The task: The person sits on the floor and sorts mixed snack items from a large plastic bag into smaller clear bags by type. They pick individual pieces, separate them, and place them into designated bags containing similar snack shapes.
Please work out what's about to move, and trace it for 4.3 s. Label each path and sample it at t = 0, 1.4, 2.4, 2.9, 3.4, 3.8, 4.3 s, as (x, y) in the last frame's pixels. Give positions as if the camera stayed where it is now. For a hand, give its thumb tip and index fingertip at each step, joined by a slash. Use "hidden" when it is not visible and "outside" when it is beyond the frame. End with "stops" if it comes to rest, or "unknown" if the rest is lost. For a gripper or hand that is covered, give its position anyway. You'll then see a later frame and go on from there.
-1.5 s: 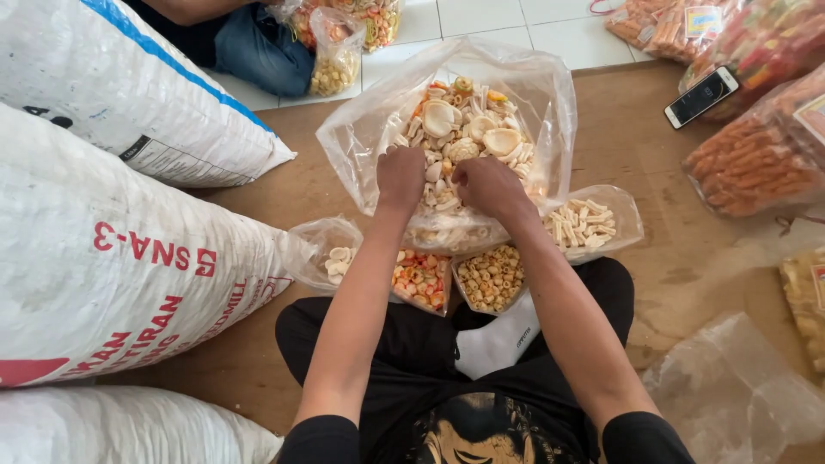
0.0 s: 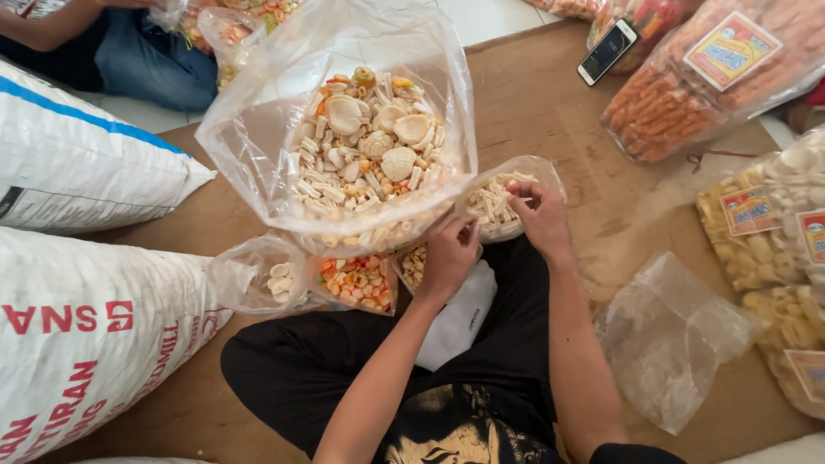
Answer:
round white cracker: hidden hidden (349, 155) (356, 272) (325, 293) (251, 297) (243, 294)
round white cupped cracker: hidden hidden (366, 139) (386, 252) (341, 284) (282, 277) (274, 271)
left hand: (479, 223)/(479, 219) (338, 166)/(343, 167) (343, 163)/(344, 159) (352, 276)/(350, 270) (319, 298)/(320, 298) (245, 304)/(247, 299) (243, 297)/(237, 290)
right hand: (508, 198)/(508, 188) (367, 169)/(361, 158) (372, 139)/(371, 131) (388, 253)/(385, 241) (341, 282)/(343, 274) (284, 274)/(288, 270) (269, 264)/(268, 253)

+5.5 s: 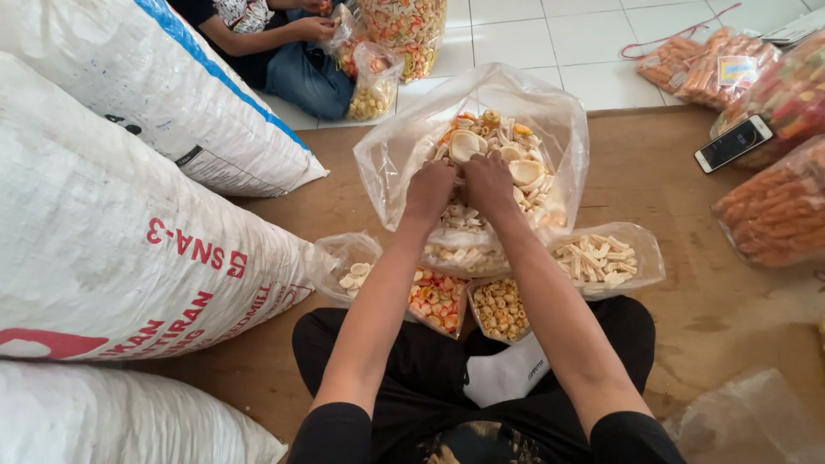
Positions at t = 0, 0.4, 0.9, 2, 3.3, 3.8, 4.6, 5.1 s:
small round white cracker: hidden (446, 185) (401, 308) (344, 323) hidden hidden hidden hidden
short white snack piece: hidden (462, 179) (453, 306) (395, 315) (608, 270) hidden hidden hidden
left hand: (441, 185)/(443, 188) (447, 188)/(447, 180) (398, 307)/(397, 300) (351, 318)/(348, 312) (593, 281)/(591, 273) (577, 293)/(585, 274) (411, 178)/(419, 165) (413, 186)/(420, 175)
right hand: (459, 187)/(464, 182) (465, 188)/(470, 180) (459, 314)/(456, 303) (397, 318)/(397, 312) (610, 272)/(615, 269) (616, 254)/(623, 239) (428, 182)/(430, 179) (442, 167)/(447, 161)

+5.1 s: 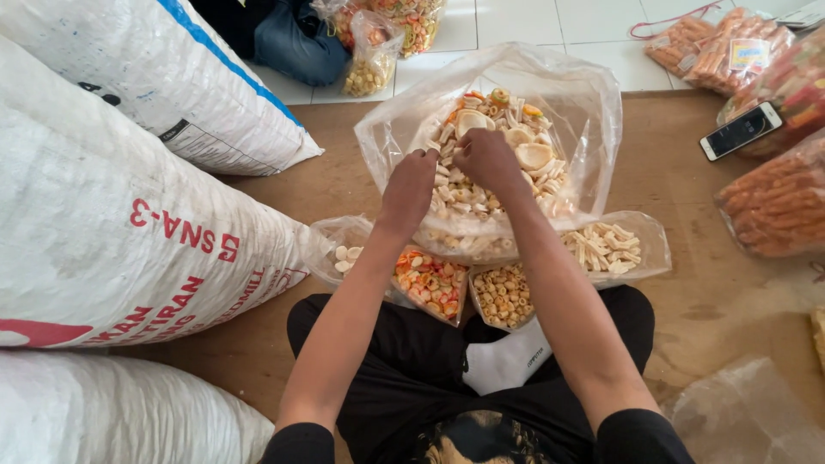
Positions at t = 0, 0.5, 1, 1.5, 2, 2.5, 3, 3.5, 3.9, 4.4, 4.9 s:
white stick snack: hidden hidden (492, 186) (486, 324) (588, 298) hidden hidden hidden hidden hidden hidden
white stick snack: hidden hidden (525, 200) (539, 313) (626, 287) hidden hidden hidden hidden hidden hidden
white stick snack: hidden hidden hidden hidden hidden hidden hidden hidden (467, 159) (468, 246) (501, 300)
white stick snack: hidden hidden hidden hidden hidden hidden hidden hidden hidden (501, 210) (561, 287)
left hand: (425, 178)/(433, 166) (431, 152)/(436, 152) (501, 190)/(491, 179) (493, 325)/(490, 315) (597, 304)/(599, 293) (644, 275)/(644, 245) (520, 146)/(526, 140) (461, 160)/(459, 166) (462, 163)/(456, 162) (467, 257)/(461, 248) (498, 312)/(495, 306)
right hand: (456, 158)/(460, 152) (497, 158)/(500, 151) (521, 211)/(525, 200) (542, 315)/(535, 306) (625, 288)/(627, 282) (644, 262)/(664, 246) (520, 185)/(517, 163) (476, 161)/(478, 155) (469, 157)/(474, 153) (499, 228)/(505, 215) (560, 302)/(562, 289)

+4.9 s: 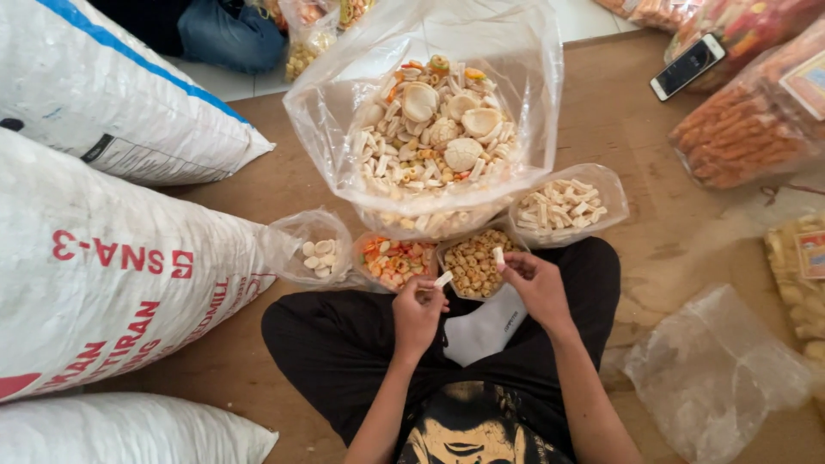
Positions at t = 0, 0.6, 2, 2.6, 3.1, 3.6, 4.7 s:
white stick snack: (443, 278) (545, 209) hidden hidden hidden hidden hidden
white stick snack: (499, 256) (593, 201) hidden hidden hidden hidden hidden
white stick snack: hidden hidden hidden (381, 117) (360, 125) (383, 125) (482, 250)
curved white shell cracker: hidden hidden hidden hidden hidden (410, 119) (491, 233)
left hand: (441, 291)/(438, 284) (560, 204)/(545, 190) (377, 131)/(380, 135) (381, 119)/(381, 114) (373, 126)/(370, 118) (386, 126)/(380, 115) (484, 250)/(480, 239)
right hand: (499, 272)/(501, 258) (589, 202)/(602, 190) (388, 136)/(390, 131) (391, 137)/(392, 138) (391, 135)/(396, 135) (418, 122)/(424, 117) (498, 235)/(500, 234)

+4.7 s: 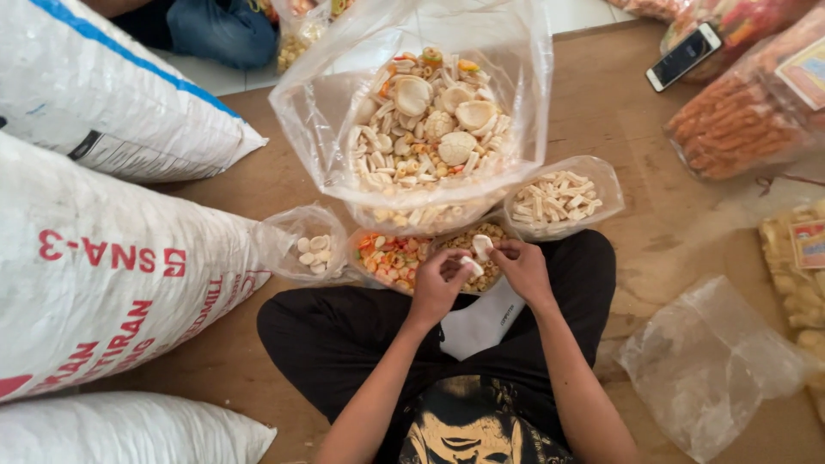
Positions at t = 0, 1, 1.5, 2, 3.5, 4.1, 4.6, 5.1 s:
curved white shell cracker: (482, 246) (514, 244) (409, 254) (325, 269) hidden hidden hidden hidden
white stick snack: hidden hidden hidden hidden hidden (341, 103) (327, 147) (347, 189)
left hand: (473, 266)/(470, 254) (516, 231)/(522, 216) (377, 264)/(376, 251) (288, 293)/(283, 282) (357, 125)/(362, 125) (340, 102)/(344, 93) (328, 146)/(337, 137) (348, 188)/(356, 182)
right hand: (489, 249)/(491, 246) (521, 250)/(522, 248) (415, 256)/(418, 251) (330, 271)/(332, 262) (385, 109)/(387, 104) (370, 113)/(372, 93) (379, 126)/(377, 118) (404, 157)/(411, 144)

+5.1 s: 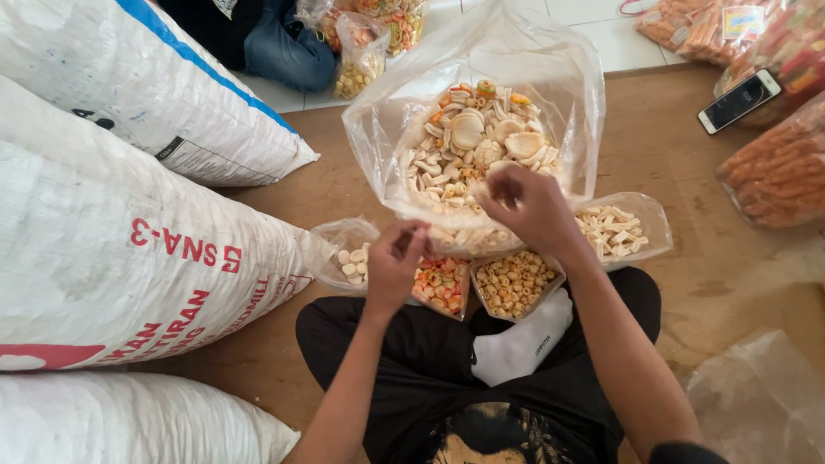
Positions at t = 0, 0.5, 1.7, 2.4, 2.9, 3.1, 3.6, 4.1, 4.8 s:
white stick snack: (420, 231) (475, 303) (589, 258) hidden hidden hidden hidden hidden hidden
white stick snack: (482, 189) (529, 298) (604, 251) hidden hidden hidden hidden hidden hidden
left hand: (422, 231)/(429, 225) (470, 302)/(470, 299) (589, 264)/(584, 255) (614, 244)/(624, 228) (465, 150)/(471, 146) (444, 170)/(448, 172) (419, 144)/(424, 135) (416, 156)/(418, 149) (419, 163)/(421, 155)
right hand: (478, 204)/(485, 192) (531, 307)/(530, 296) (600, 258)/(607, 249) (636, 229)/(645, 217) (505, 172)/(504, 159) (459, 167)/(458, 153) (444, 162)/(443, 156) (433, 173)/(443, 161) (440, 159)/(444, 158)

